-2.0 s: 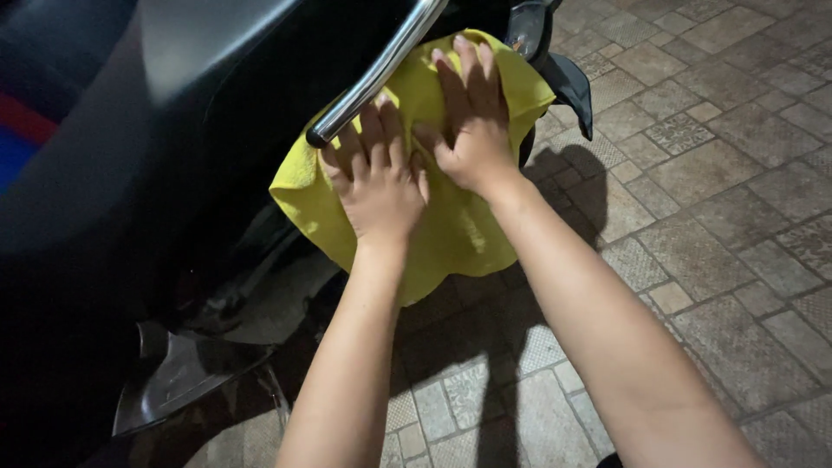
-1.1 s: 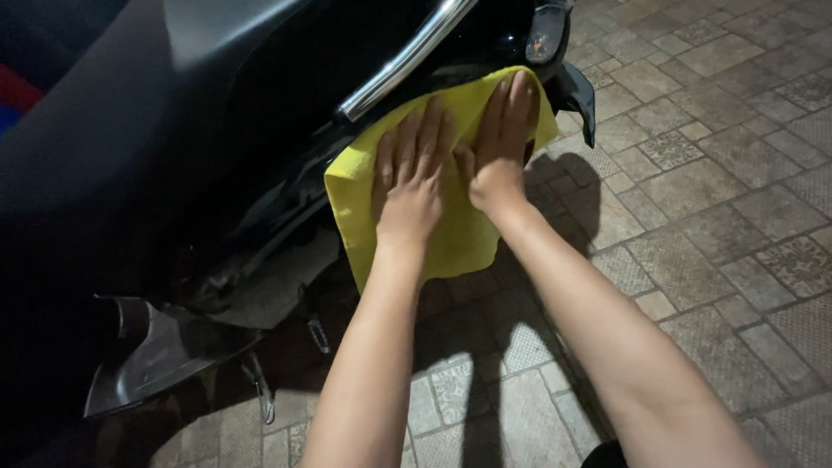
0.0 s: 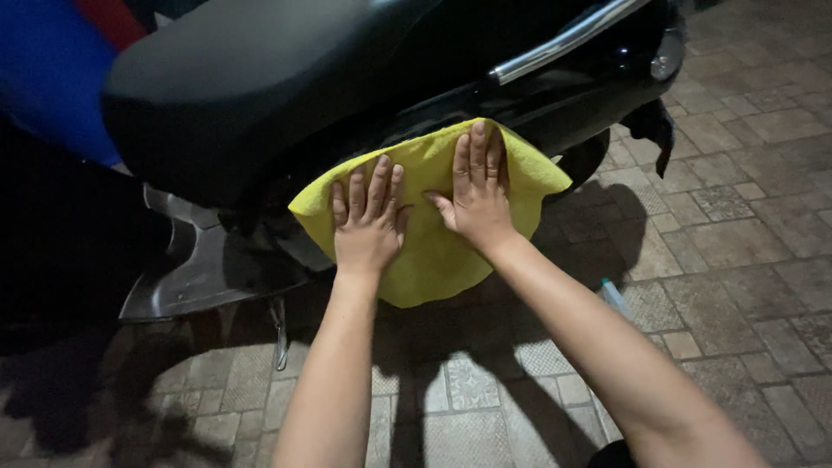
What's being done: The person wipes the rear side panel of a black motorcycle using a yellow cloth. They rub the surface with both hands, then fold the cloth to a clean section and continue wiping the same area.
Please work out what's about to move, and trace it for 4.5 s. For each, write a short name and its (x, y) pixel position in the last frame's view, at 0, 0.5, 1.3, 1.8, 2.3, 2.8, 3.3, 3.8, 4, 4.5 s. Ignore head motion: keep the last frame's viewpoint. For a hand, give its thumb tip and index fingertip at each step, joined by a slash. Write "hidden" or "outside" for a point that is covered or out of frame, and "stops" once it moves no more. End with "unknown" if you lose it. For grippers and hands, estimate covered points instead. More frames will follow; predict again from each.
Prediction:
yellow cloth: (428, 211) (388, 216) (386, 196) (437, 195) (384, 224) (370, 210) (408, 184) (448, 196) (433, 211) (375, 220)
left hand: (413, 206)/(402, 168) (372, 211)/(349, 174) (383, 175)/(336, 141) (432, 189)/(412, 147) (370, 215)/(338, 182) (353, 205)/(301, 168) (402, 184)/(359, 134) (427, 200)/(424, 160) (410, 219)/(403, 181) (364, 219)/(314, 188)
right hand: (422, 194)/(460, 138) (386, 204)/(407, 148) (376, 172)/(384, 112) (446, 176)/(462, 125) (390, 206)/(387, 159) (362, 200)/(340, 147) (398, 173)/(407, 110) (450, 189)/(478, 121) (446, 204)/(454, 142) (369, 207)/(360, 157)

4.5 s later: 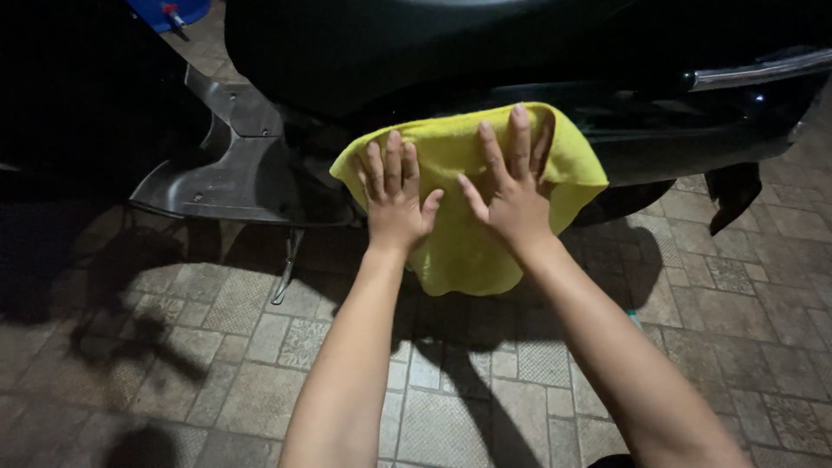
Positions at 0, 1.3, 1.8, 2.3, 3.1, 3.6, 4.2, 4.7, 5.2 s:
yellow cloth: (460, 195) (524, 195) (487, 210) (449, 212) (469, 177) (519, 166) (498, 202) (453, 215) (441, 189)
left hand: (445, 190)/(413, 141) (504, 193)/(516, 143) (471, 197)/(475, 165) (421, 194)/(418, 161) (457, 163)/(422, 119) (505, 160)/(496, 103) (486, 194)/(490, 156) (434, 199)/(424, 166) (400, 181)/(395, 136)
right hand: (458, 179)/(477, 127) (548, 169)/(590, 126) (505, 189)/(549, 148) (458, 192)/(480, 149) (466, 162)/(499, 105) (535, 154)/(578, 98) (517, 188)/(562, 147) (467, 196)/(488, 153) (440, 179)/(460, 124)

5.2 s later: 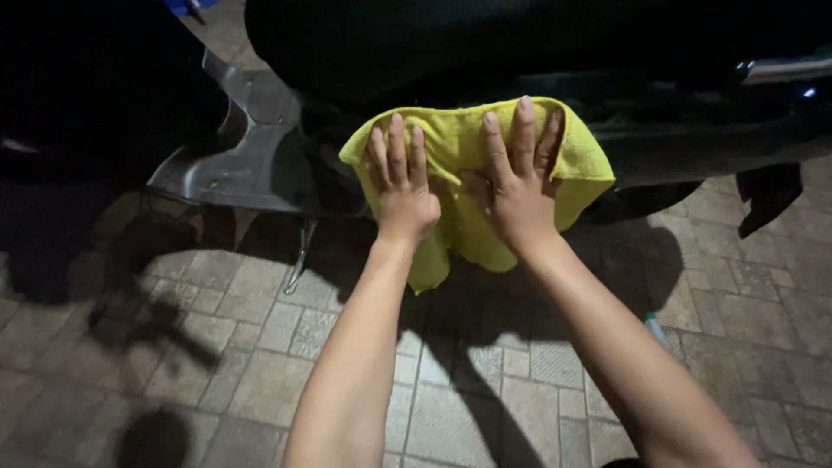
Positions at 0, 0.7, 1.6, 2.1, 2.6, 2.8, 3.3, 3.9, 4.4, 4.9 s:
yellow cloth: (465, 182) (510, 166) (545, 180) (557, 178) (567, 184) (559, 185) (506, 195) (476, 190) (464, 200) (485, 177)
left hand: (423, 172)/(420, 125) (466, 161)/(467, 95) (530, 178)/(523, 105) (544, 160)/(540, 106) (547, 177)/(558, 119) (541, 172)/(544, 121) (481, 180)/(474, 134) (440, 171)/(418, 133) (438, 177)/(411, 142) (461, 158)/(434, 116)
right hand: (464, 172)/(489, 115) (513, 150)/(543, 85) (560, 163)/(612, 96) (579, 169)/(652, 97) (593, 180)/(668, 109) (581, 181)/(656, 116) (513, 175)/(596, 117) (468, 173)/(522, 114) (470, 188)/(499, 128) (496, 161)/(534, 109)

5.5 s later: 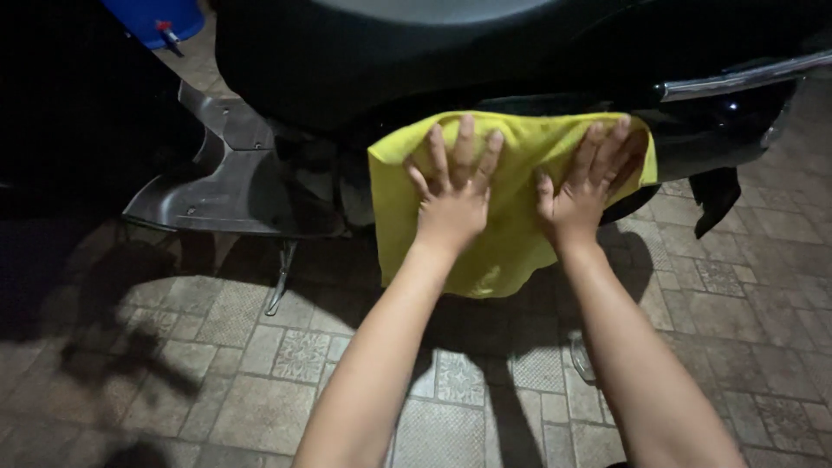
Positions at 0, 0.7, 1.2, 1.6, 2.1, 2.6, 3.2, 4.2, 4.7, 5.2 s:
yellow cloth: (507, 198) (467, 208) (483, 185) (507, 183) (535, 195) (496, 211) (485, 194) (545, 188) (572, 207) (530, 221)
left hand: (488, 184)/(498, 138) (442, 191)/(417, 150) (459, 162)/(423, 114) (489, 162)/(480, 110) (513, 183)/(538, 138) (475, 202)/(488, 163) (475, 175)/(469, 122) (542, 187)/(537, 145) (573, 199)/(601, 153) (519, 213)/(550, 175)
right hand: (539, 167)/(591, 122) (490, 178)/(532, 131) (504, 156)/(540, 104) (538, 154)/(581, 105) (569, 166)/(615, 121) (517, 189)/(559, 147) (494, 170)/(516, 126) (579, 155)/(588, 144) (617, 166)/(671, 139) (562, 183)/(620, 162)

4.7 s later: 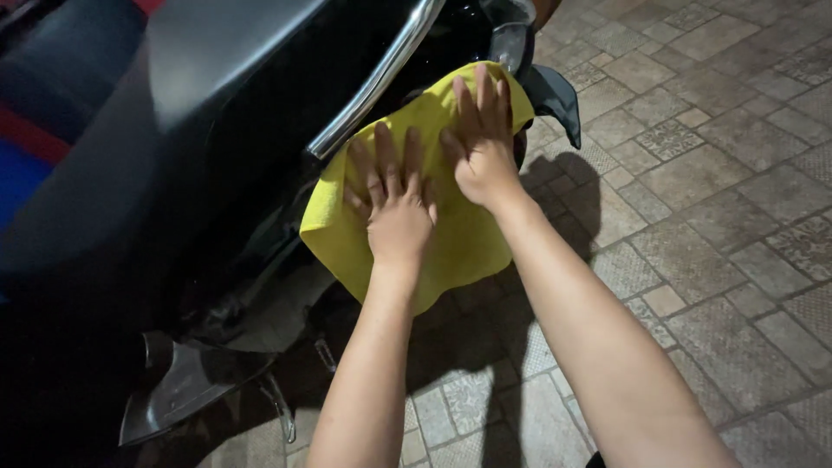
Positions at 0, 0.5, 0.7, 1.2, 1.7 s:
yellow cloth: (432, 189) (418, 218) (400, 229) (360, 208) (386, 183)
left hand: (432, 179)/(414, 132) (408, 215)/(402, 170) (387, 225)/(378, 190) (349, 210)/(311, 171) (376, 183)/(341, 145)
right hand: (446, 125)/(461, 75) (423, 165)/(451, 116) (396, 182)/(421, 131) (347, 177)/(351, 128) (378, 137)/(381, 80)

